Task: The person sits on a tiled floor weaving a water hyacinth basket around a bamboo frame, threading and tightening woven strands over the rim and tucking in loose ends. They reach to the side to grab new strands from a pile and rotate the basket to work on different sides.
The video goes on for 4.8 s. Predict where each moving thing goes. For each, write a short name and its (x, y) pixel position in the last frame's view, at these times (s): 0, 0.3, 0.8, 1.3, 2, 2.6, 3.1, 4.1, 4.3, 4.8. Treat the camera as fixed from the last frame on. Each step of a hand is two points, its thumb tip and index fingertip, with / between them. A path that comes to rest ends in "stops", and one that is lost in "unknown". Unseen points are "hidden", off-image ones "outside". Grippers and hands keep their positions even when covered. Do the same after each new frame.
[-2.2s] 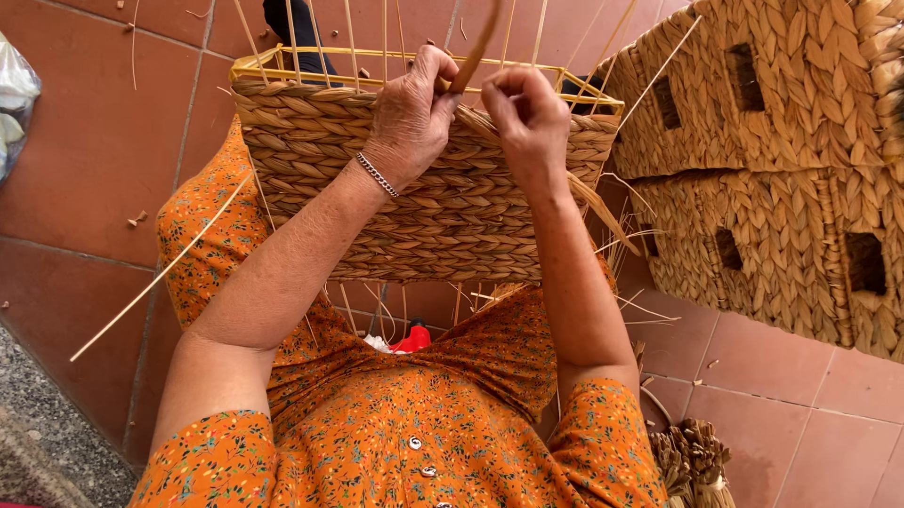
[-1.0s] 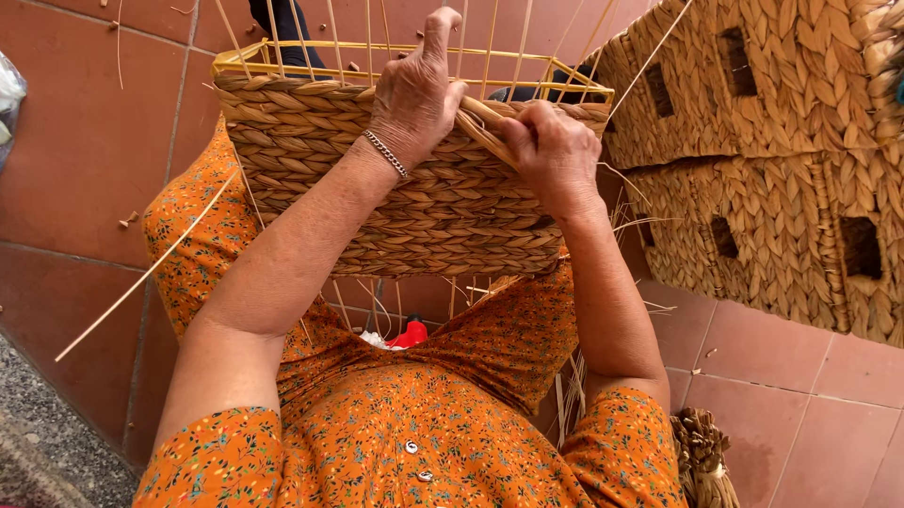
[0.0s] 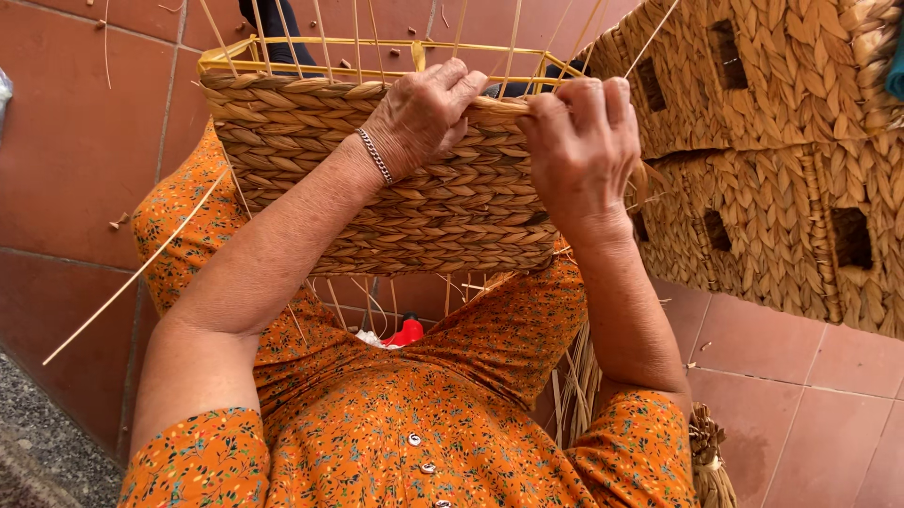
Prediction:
left hand: (462, 105)/(479, 74) (474, 105)/(469, 104) (461, 86)/(458, 82) (448, 95)/(441, 96) (493, 79)/(491, 77) (472, 85)/(471, 70) (483, 89)/(479, 73) (471, 96)/(464, 108) (482, 82)/(479, 45) (496, 78)/(506, 64)
right hand: (517, 105)/(538, 105) (519, 86)/(548, 91) (547, 105)/(557, 96) (483, 103)/(507, 105) (554, 133)/(551, 121) (522, 77)/(531, 53) (507, 111)/(508, 99) (502, 103)/(533, 116) (519, 119)/(537, 128) (539, 145)/(547, 138)

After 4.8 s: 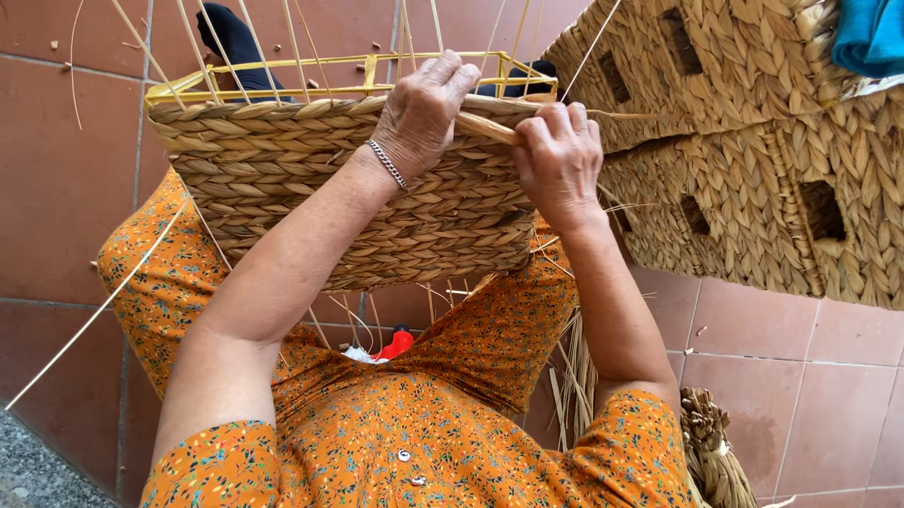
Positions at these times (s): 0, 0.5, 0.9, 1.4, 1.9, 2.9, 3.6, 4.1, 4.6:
left hand: (465, 80)/(473, 65) (468, 80)/(465, 75) (454, 63)/(447, 62) (442, 55)/(439, 45) (441, 105)/(444, 90) (426, 70)/(434, 55) (450, 113)/(450, 99) (444, 127)/(447, 121) (453, 86)/(454, 57)
right hand: (514, 141)/(520, 134) (568, 93)/(585, 72) (522, 88)/(525, 82) (503, 57)/(502, 40) (463, 84)/(498, 7) (538, 101)/(549, 75) (497, 121)/(510, 102) (473, 98)/(494, 101) (484, 116)/(503, 123)

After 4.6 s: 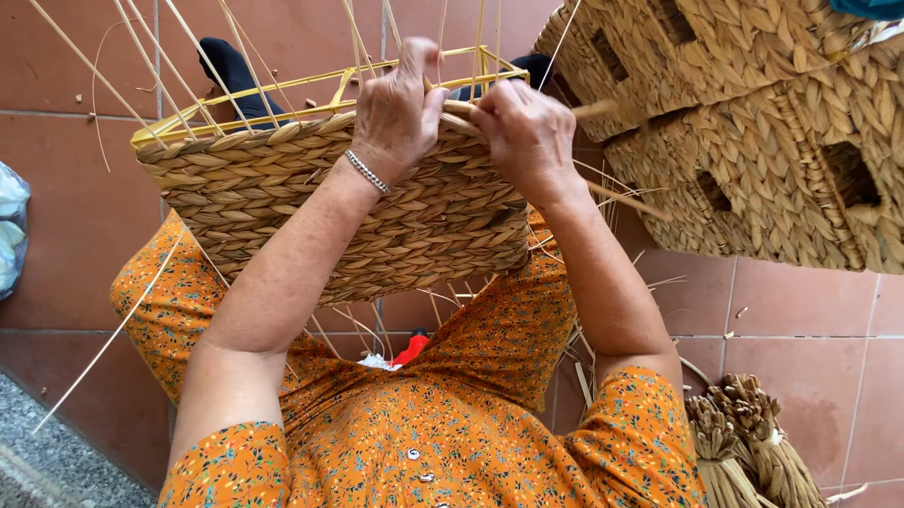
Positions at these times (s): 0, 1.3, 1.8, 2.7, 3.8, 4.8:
left hand: (438, 83)/(432, 53) (447, 80)/(434, 53) (455, 100)/(457, 91) (469, 82)/(455, 42) (479, 77)/(481, 53) (493, 83)/(498, 67)
right hand: (471, 110)/(491, 114) (463, 84)/(469, 75) (468, 108)/(482, 79) (512, 109)/(525, 100) (528, 142)/(548, 135) (562, 91)/(564, 92)

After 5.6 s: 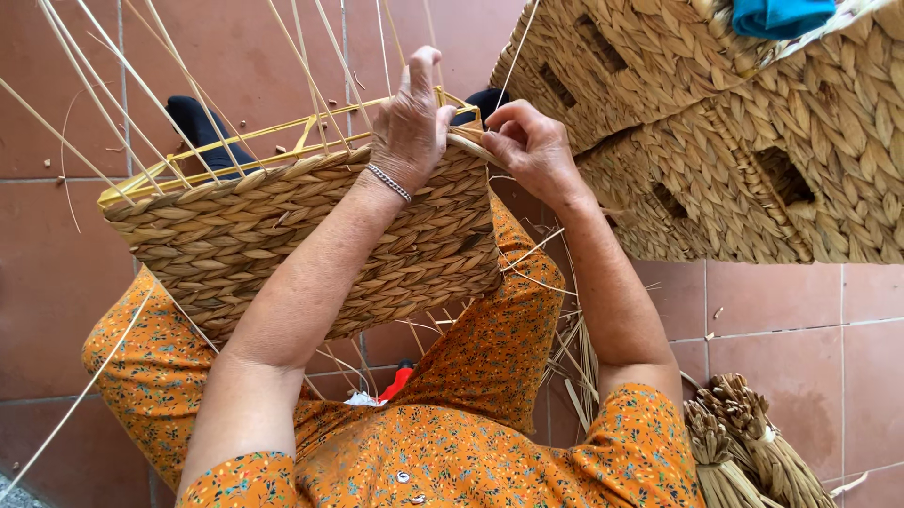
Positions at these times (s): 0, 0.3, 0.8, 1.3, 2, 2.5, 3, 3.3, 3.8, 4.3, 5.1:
left hand: (449, 106)/(430, 61) (463, 113)/(466, 107) (440, 124)/(463, 97) (441, 119)/(455, 90) (484, 131)/(478, 91) (464, 94)/(455, 99) (462, 114)/(462, 101) (461, 113)/(464, 103) (453, 118)/(459, 103) (477, 106)/(480, 104) (406, 101)/(439, 116)
right hand: (485, 140)/(493, 128) (522, 154)/(528, 145) (526, 132)/(525, 121) (492, 166)/(494, 157) (467, 113)/(475, 107) (471, 118)/(461, 115) (483, 109)/(482, 107) (491, 115)/(487, 110) (565, 67)/(561, 72) (517, 118)/(518, 119) (497, 114)/(537, 82)

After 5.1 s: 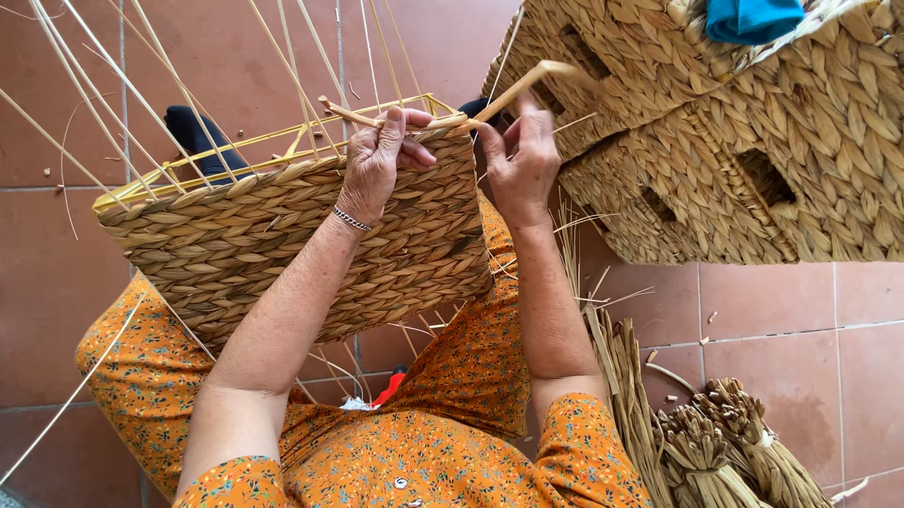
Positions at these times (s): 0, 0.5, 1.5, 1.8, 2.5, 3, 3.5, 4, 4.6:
left hand: (394, 109)/(428, 124) (389, 110)/(426, 123) (441, 103)/(442, 90) (433, 115)/(447, 111) (413, 119)/(411, 116) (408, 134)/(413, 126) (425, 106)/(420, 94) (482, 87)/(490, 64) (543, 42)/(535, 36)
right hand: (485, 122)/(523, 90) (483, 98)/(484, 104) (457, 90)/(452, 115) (462, 91)/(449, 103) (452, 102)/(451, 104) (444, 99)/(447, 95) (453, 90)/(447, 93) (465, 106)/(468, 96) (466, 114)/(478, 87)

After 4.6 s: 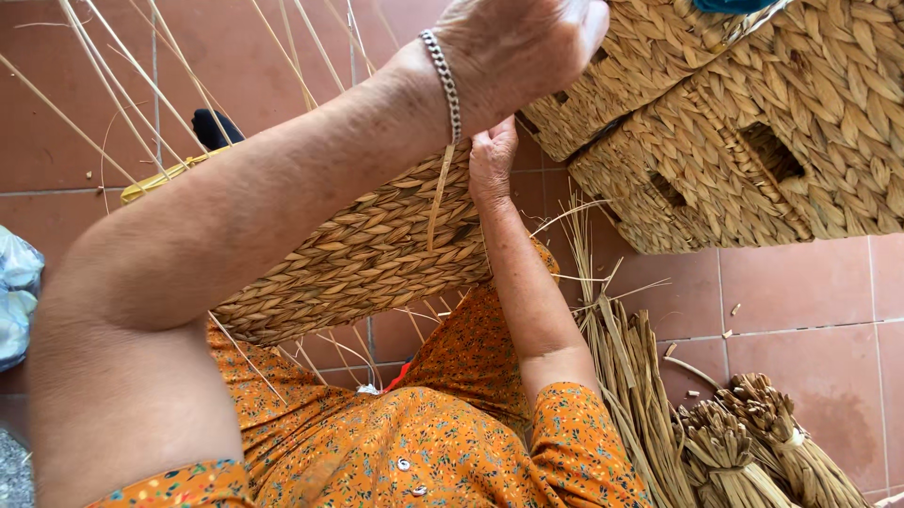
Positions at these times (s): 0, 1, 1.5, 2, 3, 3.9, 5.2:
long dried water hyacinth strand: hidden hidden (662, 467) (636, 403) (381, 285) (432, 285) (428, 283)
left hand: (539, 27)/(531, 22) (205, 223)/(205, 226) (198, 239)/(201, 237) (252, 208)/(258, 205) (348, 125)/(334, 124) (436, 122)/(434, 114) (435, 105)/(431, 101)
right hand: (471, 106)/(483, 79) (640, 381)/(650, 363) (638, 373)/(639, 362) (636, 328)/(653, 326) (444, 108)/(465, 94) (437, 151)/(438, 135) (434, 111)/(418, 106)

